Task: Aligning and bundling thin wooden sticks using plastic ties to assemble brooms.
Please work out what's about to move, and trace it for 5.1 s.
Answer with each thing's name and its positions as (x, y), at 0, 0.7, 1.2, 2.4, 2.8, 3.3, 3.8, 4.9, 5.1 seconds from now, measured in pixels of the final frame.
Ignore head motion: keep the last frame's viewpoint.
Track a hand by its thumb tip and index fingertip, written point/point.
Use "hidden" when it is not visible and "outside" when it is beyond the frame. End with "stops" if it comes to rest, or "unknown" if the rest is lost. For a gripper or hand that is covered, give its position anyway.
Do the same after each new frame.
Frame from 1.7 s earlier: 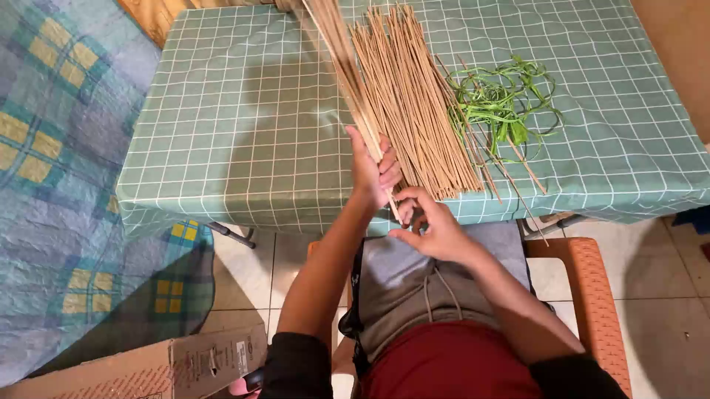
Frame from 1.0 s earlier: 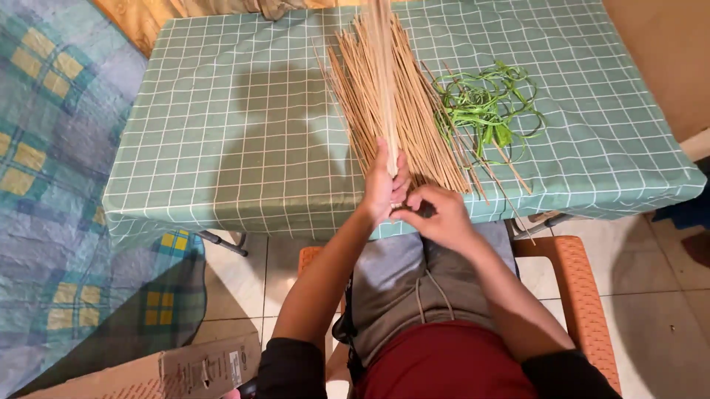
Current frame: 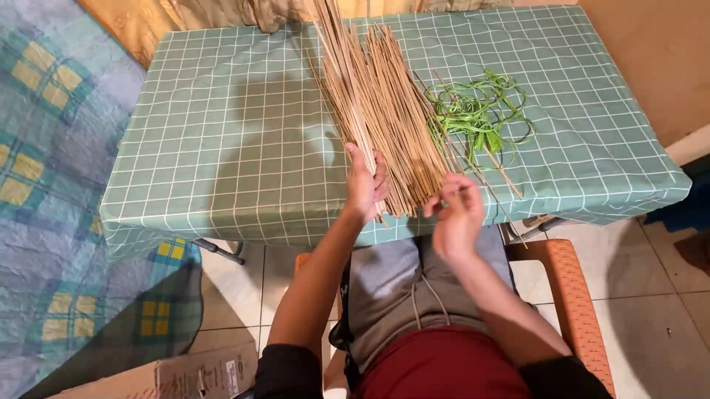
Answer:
bundle of thin wooden sticks: (351, 102) (352, 105) (355, 106) (349, 100) (355, 106) (331, 109) (329, 113) (347, 103) (346, 100)
single thin wooden stick: hidden hidden hidden (440, 106) (380, 125) hidden hidden hidden hidden
left hand: (346, 146)/(381, 163) (385, 142)/(389, 176) (343, 146)/(383, 163) (351, 138)/(379, 158) (389, 143)/(389, 160) (383, 144)/(382, 164) (335, 141)/(367, 158) (345, 143)/(375, 165) (345, 141)/(375, 164)
right hand: (449, 187)/(449, 176) (383, 220)/(387, 210) (384, 216)/(397, 208) (466, 179)/(461, 163) (419, 201)/(415, 184) (394, 218)/(389, 201) (381, 240)/(388, 211) (437, 172)/(438, 156) (448, 163)/(449, 143)

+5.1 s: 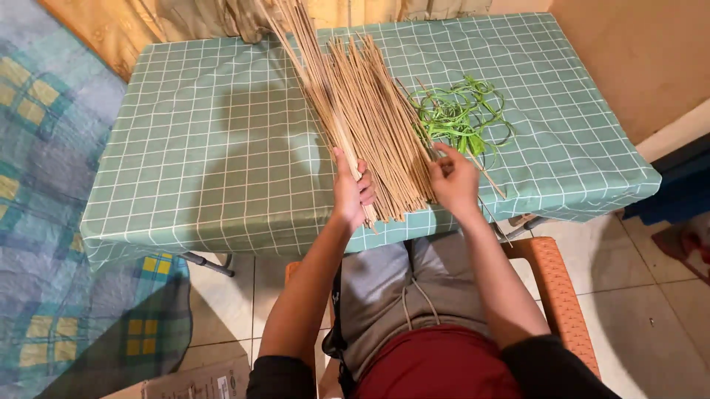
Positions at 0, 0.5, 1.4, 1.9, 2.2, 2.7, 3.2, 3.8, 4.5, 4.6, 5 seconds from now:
single thin wooden stick: (415, 120) (401, 114) hidden hidden hidden hidden hidden hidden hidden hidden hidden
single thin wooden stick: hidden hidden hidden hidden hidden hidden hidden (431, 125) (484, 108) (434, 130) hidden
left hand: (331, 149)/(362, 171) (339, 150)/(372, 169) (380, 170)/(371, 171) (373, 153)/(372, 157) (355, 145)/(372, 180) (332, 148)/(372, 165) (329, 150)/(362, 167) (327, 149)/(361, 164) (346, 148)/(364, 161) (352, 146)/(370, 157) (373, 150)/(376, 172)
right hand: (434, 167)/(434, 148) (422, 177)/(427, 154) (378, 209)/(377, 190) (383, 237)/(382, 215) (384, 241)/(392, 222) (401, 198)/(412, 185) (438, 178)/(439, 158) (483, 162)/(491, 156) (462, 183)/(477, 185) (428, 194)/(438, 192) (383, 212)/(387, 194)

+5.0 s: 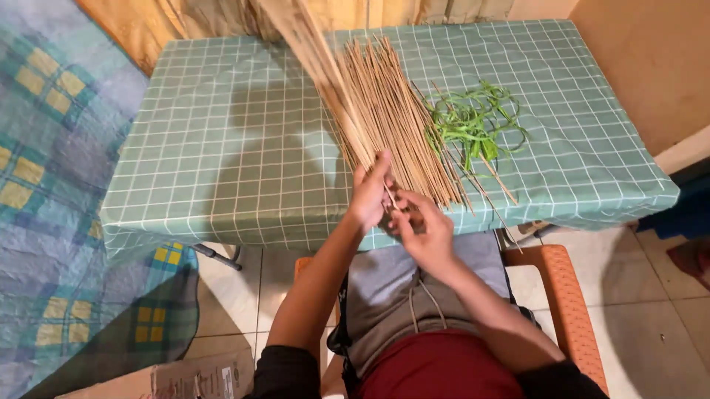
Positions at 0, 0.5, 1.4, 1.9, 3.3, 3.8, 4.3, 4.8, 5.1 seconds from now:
bundle of thin wooden sticks: (346, 111) (332, 109) (335, 111) (313, 112) (333, 111) (335, 111) (337, 110) (300, 115) (285, 115)
single thin wooden stick: hidden hidden hidden hidden (401, 117) (442, 109) hidden hidden hidden
left hand: (386, 149)/(388, 171) (362, 145)/(375, 161) (366, 147)/(376, 167) (368, 144)/(371, 160) (331, 147)/(365, 169) (335, 147)/(367, 169) (378, 147)/(380, 169) (353, 144)/(368, 161) (336, 139)/(346, 175)
right hand: (393, 211)/(397, 194) (423, 215)/(440, 233) (426, 178)/(419, 195) (393, 207)/(400, 218) (458, 178)/(458, 155) (483, 166)/(483, 156) (391, 225)/(381, 225) (395, 211)/(391, 207) (414, 213)/(404, 210)

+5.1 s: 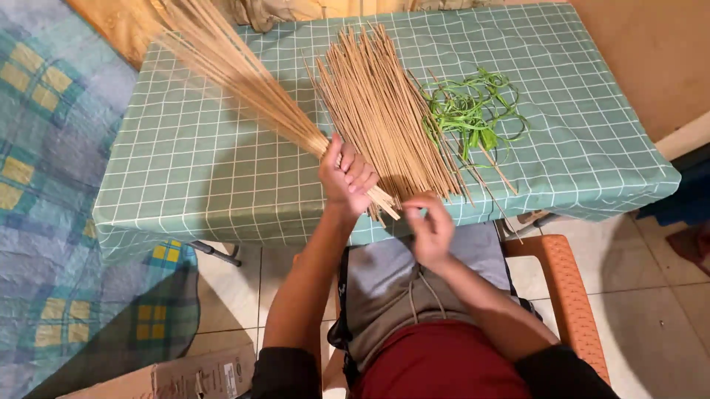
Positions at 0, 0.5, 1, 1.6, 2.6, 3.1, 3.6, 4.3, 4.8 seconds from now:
bundle of thin wooden sticks: (277, 109) (310, 107) (354, 107) (324, 113) (388, 97) (281, 110) (324, 128) (353, 98) (356, 102)
left hand: (331, 133)/(343, 169) (385, 153)/(377, 185) (398, 153)/(397, 185) (360, 138)/(360, 140) (393, 145)/(421, 161) (332, 165)/(342, 164) (352, 160)/(354, 167) (361, 124)/(379, 135) (370, 138)/(381, 160)
right hand: (412, 206)/(402, 203) (396, 191)/(404, 174) (383, 218)/(396, 187) (380, 240)/(371, 235) (399, 215)/(410, 185) (390, 202)/(388, 193) (408, 175)/(411, 178) (424, 176)/(416, 176) (381, 204)/(388, 193)

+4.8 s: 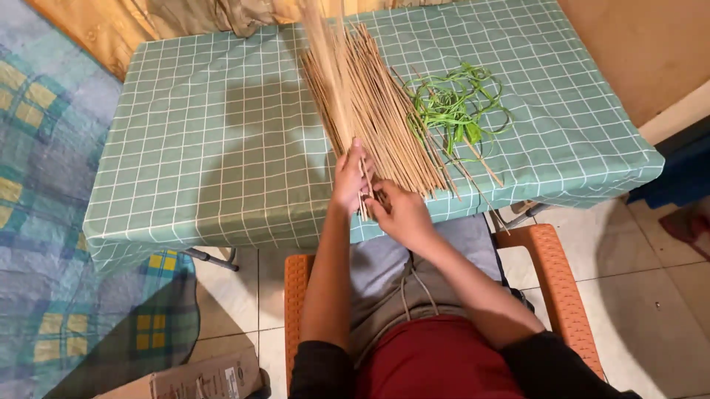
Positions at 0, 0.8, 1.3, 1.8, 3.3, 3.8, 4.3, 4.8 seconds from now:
bundle of thin wooden sticks: (338, 104) (326, 106) (326, 108) (334, 106) (329, 106) (319, 106) (326, 106) (329, 105)
left hand: (355, 139)/(367, 160) (340, 144)/(357, 156) (329, 144)/(356, 154) (337, 144)/(363, 155) (364, 142)/(363, 163) (343, 142)/(358, 163) (359, 147)/(357, 174) (369, 147)/(361, 173)
right hand: (370, 204)/(375, 193) (369, 223)/(377, 215) (418, 182)/(419, 166) (455, 157)/(453, 146) (369, 217)/(369, 204) (366, 225)/(365, 211) (383, 194)/(386, 194) (404, 193)/(409, 194)

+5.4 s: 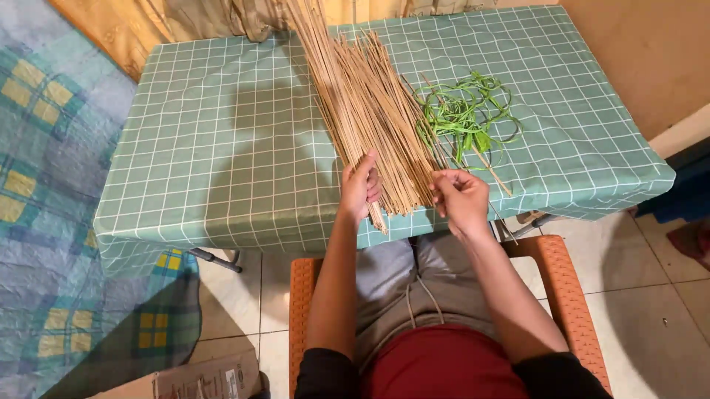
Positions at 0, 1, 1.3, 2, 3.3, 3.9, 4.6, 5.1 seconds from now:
bundle of thin wooden sticks: (342, 113) (322, 106) (334, 107) (333, 112) (342, 114) (340, 112) (334, 114) (333, 111)
left hand: (374, 151)/(369, 177) (370, 149)/(370, 162) (369, 149)/(376, 165) (369, 146)/(374, 169) (371, 147)/(375, 169) (372, 149)/(371, 166) (366, 151)/(378, 164) (374, 159)/(362, 168)
right hand: (435, 178)/(433, 176) (387, 212)/(390, 213) (409, 185)/(415, 189) (468, 169)/(465, 171) (410, 195)/(422, 185) (454, 170)/(450, 167) (411, 203)/(408, 192) (394, 217)/(388, 213)

